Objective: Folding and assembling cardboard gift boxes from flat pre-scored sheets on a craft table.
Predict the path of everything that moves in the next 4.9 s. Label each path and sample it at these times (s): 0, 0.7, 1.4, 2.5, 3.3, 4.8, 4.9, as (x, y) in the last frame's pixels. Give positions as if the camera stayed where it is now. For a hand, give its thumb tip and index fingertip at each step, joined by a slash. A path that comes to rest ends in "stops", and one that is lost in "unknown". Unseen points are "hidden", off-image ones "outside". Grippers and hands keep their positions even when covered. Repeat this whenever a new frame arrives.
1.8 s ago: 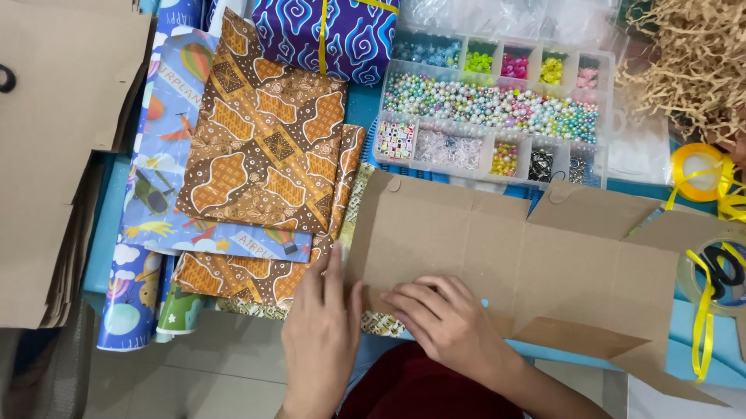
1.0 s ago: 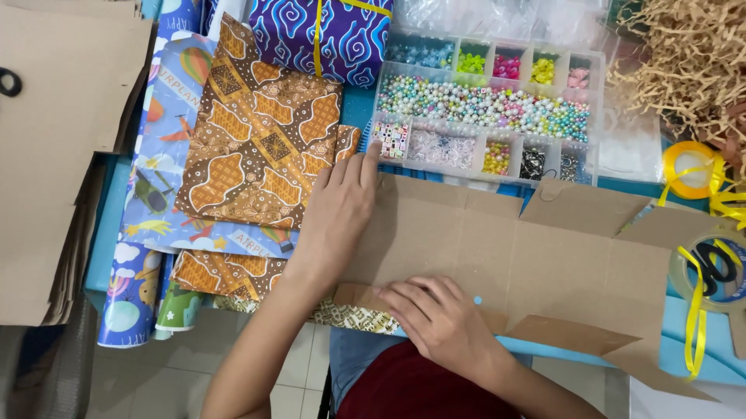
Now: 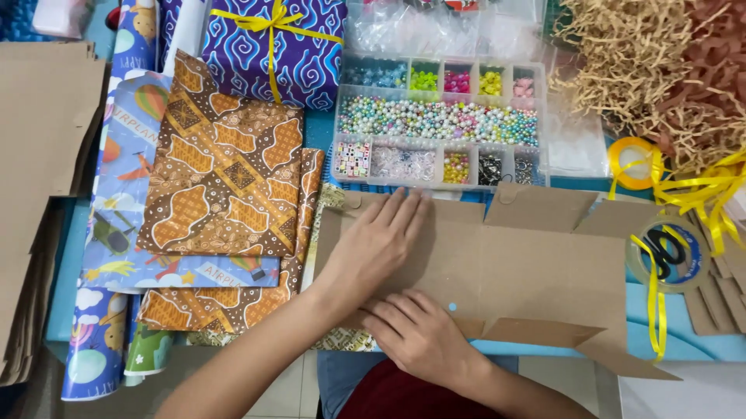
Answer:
brown cardboard gift box blank: (472, 275) (470, 272) (471, 278) (469, 280) (468, 269) (458, 281) (459, 281)
left hand: (404, 227)/(426, 193) (377, 265)/(405, 223) (432, 224)/(458, 191) (479, 286)/(476, 222) (457, 330)/(488, 309) (498, 343)/(489, 273) (497, 342)/(488, 271)
right hand: (369, 322)/(362, 314) (370, 328)/(365, 321) (510, 301)/(509, 284) (501, 295)/(485, 280) (626, 319)/(611, 313) (521, 329)/(506, 244) (525, 322)/(510, 238)

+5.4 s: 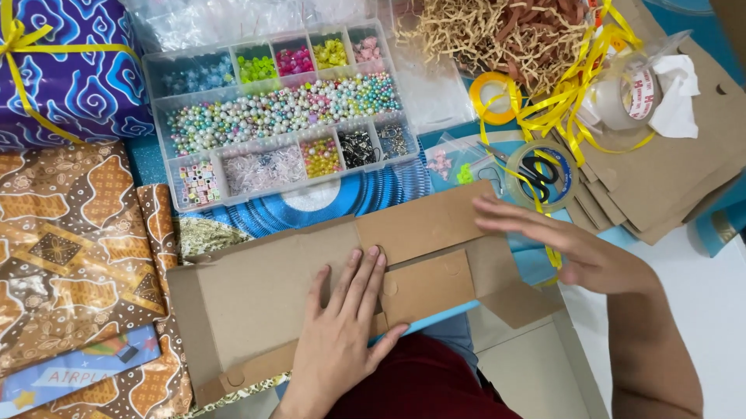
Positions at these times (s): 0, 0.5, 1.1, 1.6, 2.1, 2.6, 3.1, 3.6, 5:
brown cardboard gift box blank: (356, 279) (353, 278) (349, 273) (352, 275) (354, 277) (351, 276) (350, 276) (334, 273) (290, 272)
left hand: (410, 324)/(382, 257) (406, 330)/(395, 271) (400, 325)/(397, 287) (397, 324)/(397, 289) (356, 335)/(328, 299) (287, 393)/(245, 340) (230, 390)/(211, 385) (191, 401)/(181, 398) (393, 324)/(383, 321)
right hand: (565, 274)/(476, 223) (507, 261)/(512, 233) (477, 295)/(472, 247) (489, 272)/(485, 246) (457, 311)/(457, 279) (416, 293)/(413, 271) (427, 325)/(426, 288) (457, 290)/(455, 277) (434, 278)/(450, 258)

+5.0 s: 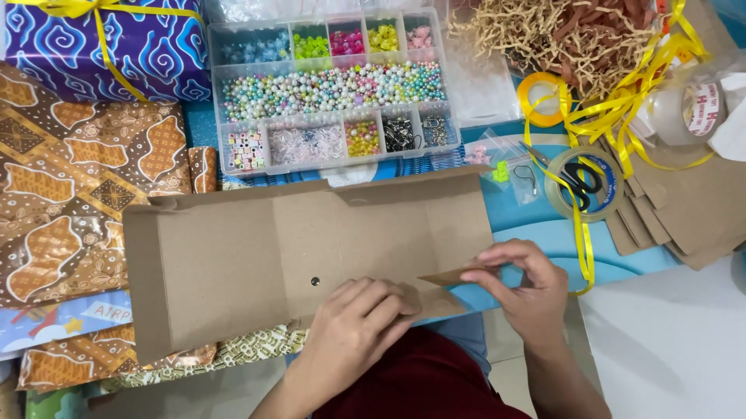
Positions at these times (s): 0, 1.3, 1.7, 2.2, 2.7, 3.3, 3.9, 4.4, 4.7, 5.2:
brown cardboard gift box blank: (321, 250) (316, 253) (312, 258) (304, 258) (301, 258) (296, 260) (296, 257) (300, 259) (298, 259) (301, 266)
left hand: (415, 315)/(406, 310) (421, 317)/(415, 313) (426, 319)/(406, 315) (413, 310)/(408, 303) (407, 310)/(421, 295) (415, 314)/(428, 301) (413, 309)/(420, 297) (412, 308)/(423, 298) (411, 302)/(419, 299) (416, 305)/(427, 293)
right hand: (460, 276)/(480, 259) (457, 189)/(458, 190) (391, 199)/(387, 194) (378, 210)/(376, 183) (447, 322)/(455, 312) (445, 315)/(440, 318) (435, 316)/(436, 323) (437, 324)/(438, 329) (435, 319)/(437, 321) (453, 316)/(449, 315)

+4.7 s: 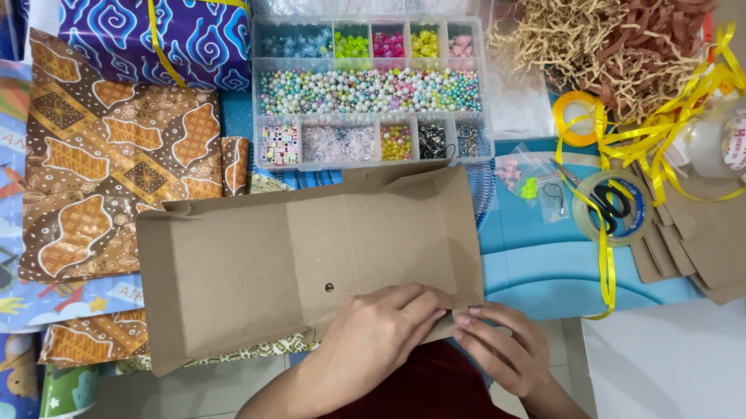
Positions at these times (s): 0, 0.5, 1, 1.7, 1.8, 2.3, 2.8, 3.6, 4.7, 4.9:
brown cardboard gift box blank: (324, 256) (326, 263) (319, 263) (319, 265) (319, 264) (324, 268) (320, 266) (321, 273) (337, 263) (337, 262)
left hand: (439, 311)/(447, 308) (443, 314)/(455, 303) (449, 314)/(467, 298) (447, 313)/(455, 305) (449, 313)/(444, 313) (451, 314)/(448, 310) (456, 317)/(448, 315) (451, 336)/(438, 326) (326, 350)/(309, 339) (321, 331)/(301, 332)
right hand: (456, 329)/(458, 331) (474, 328)/(470, 326) (474, 325)/(468, 320) (475, 324)/(468, 322) (469, 320)/(465, 322) (468, 321)/(476, 325) (480, 323)/(468, 319) (506, 301)/(496, 281) (423, 326)/(417, 301) (403, 346)/(411, 315)

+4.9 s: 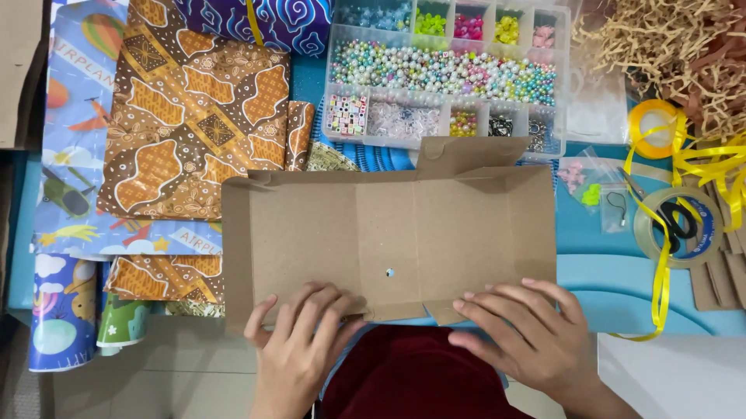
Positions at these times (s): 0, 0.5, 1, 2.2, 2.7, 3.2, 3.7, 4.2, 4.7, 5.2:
brown cardboard gift box blank: (390, 240) (395, 237) (406, 235) (414, 206) (433, 215) (436, 212) (437, 213) (440, 215) stops
left hand: (366, 305)/(347, 303) (360, 300)/(362, 308) (412, 307)/(413, 320) (384, 270)/(372, 273) (447, 294)/(446, 289) (451, 291)/(445, 282) (451, 289)/(446, 283) (442, 290)/(448, 285) (441, 292)/(447, 283) (460, 292)/(454, 283)
right hand: (448, 333)/(461, 303) (460, 294)/(467, 292) (448, 306)/(450, 299) (491, 296)/(481, 301) (460, 305)/(461, 308) (467, 305)/(467, 316) (461, 302)/(474, 318) (455, 302)/(462, 311) (458, 300)/(466, 307) (462, 290)/(470, 305)

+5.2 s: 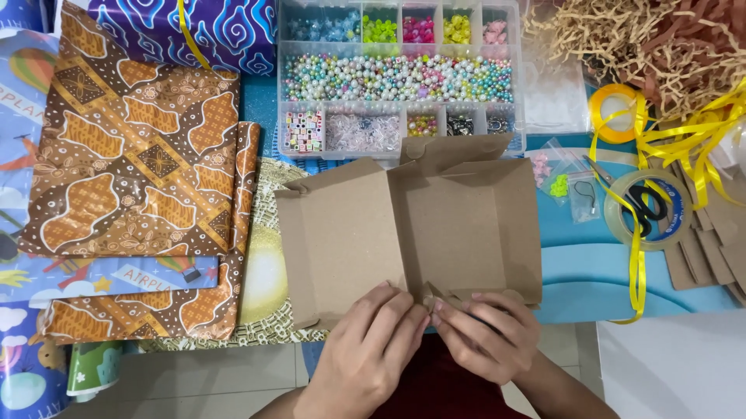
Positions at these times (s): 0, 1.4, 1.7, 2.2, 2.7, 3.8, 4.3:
brown cardboard gift box blank: (404, 235) (395, 231) (403, 229) (401, 229) (404, 235) (408, 252) (402, 245)
left hand: (425, 313)/(419, 305) (423, 302)/(432, 299) (424, 297)/(424, 299) (418, 301)/(410, 301) (442, 322)/(427, 296) (386, 332)/(395, 335) (470, 404)/(457, 355)
right hand: (432, 310)/(442, 325) (440, 323)/(439, 327) (442, 320)/(434, 319) (460, 336)/(445, 320) (450, 307)/(445, 297) (503, 233)/(500, 217) (428, 122)/(434, 102)

